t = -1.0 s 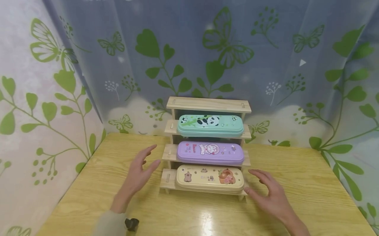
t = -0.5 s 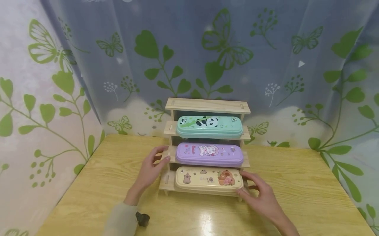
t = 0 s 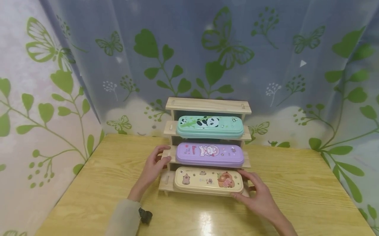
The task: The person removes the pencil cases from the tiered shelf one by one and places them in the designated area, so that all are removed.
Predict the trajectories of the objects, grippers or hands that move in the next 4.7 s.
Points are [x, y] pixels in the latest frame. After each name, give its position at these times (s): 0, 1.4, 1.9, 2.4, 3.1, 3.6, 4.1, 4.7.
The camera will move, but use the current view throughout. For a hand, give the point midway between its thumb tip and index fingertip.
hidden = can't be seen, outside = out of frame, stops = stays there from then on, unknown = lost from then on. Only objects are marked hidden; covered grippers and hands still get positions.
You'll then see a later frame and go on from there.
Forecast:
cream bear pencil case: [209, 180] [218, 185] [225, 189] [243, 188] [272, 189] [291, 189] [294, 186] [290, 173]
right hand: [231, 179] [237, 184] [245, 185] [263, 185] [293, 189] [312, 190] [312, 187] [306, 175]

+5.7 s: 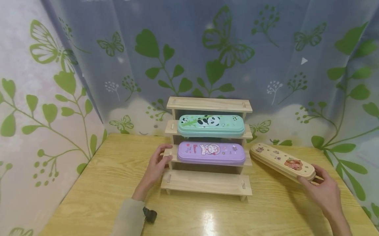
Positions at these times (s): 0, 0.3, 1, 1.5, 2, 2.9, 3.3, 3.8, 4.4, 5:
cream bear pencil case: [281, 162] [279, 164] [270, 167] stops
right hand: [300, 168] [294, 173] [278, 182] [284, 174] [267, 167] [244, 153] [237, 151] [234, 152] [233, 157] [230, 159]

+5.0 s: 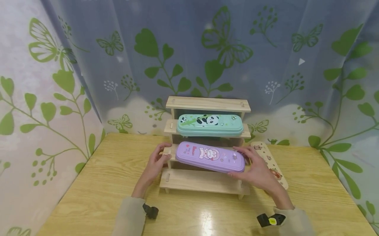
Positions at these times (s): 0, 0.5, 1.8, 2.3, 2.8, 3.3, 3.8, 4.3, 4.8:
purple bunny pencil case: [210, 157] [215, 160] [261, 168] [280, 166] [299, 158] [307, 159] [304, 163] [296, 162] [290, 164]
right hand: [228, 158] [233, 163] [281, 175] [300, 173] [315, 170] [317, 168] [314, 169] [305, 172] [297, 175]

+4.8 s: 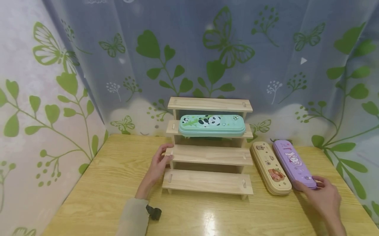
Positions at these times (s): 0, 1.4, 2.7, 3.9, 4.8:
mint green panda pencil case: [213, 125] [213, 125] [212, 125] [212, 132] [236, 133]
right hand: [300, 175] [258, 140] [233, 125] [231, 134] [256, 142]

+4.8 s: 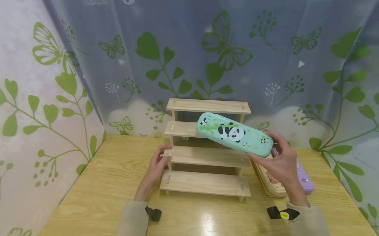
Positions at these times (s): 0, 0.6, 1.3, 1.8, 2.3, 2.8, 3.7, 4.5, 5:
mint green panda pencil case: [235, 134] [257, 134] [281, 137] [296, 144] [312, 152] [323, 158] [329, 167] [328, 171] [323, 169]
right hand: [254, 144] [276, 149] [297, 154] [310, 161] [325, 168] [335, 171] [338, 174] [341, 181] [334, 181]

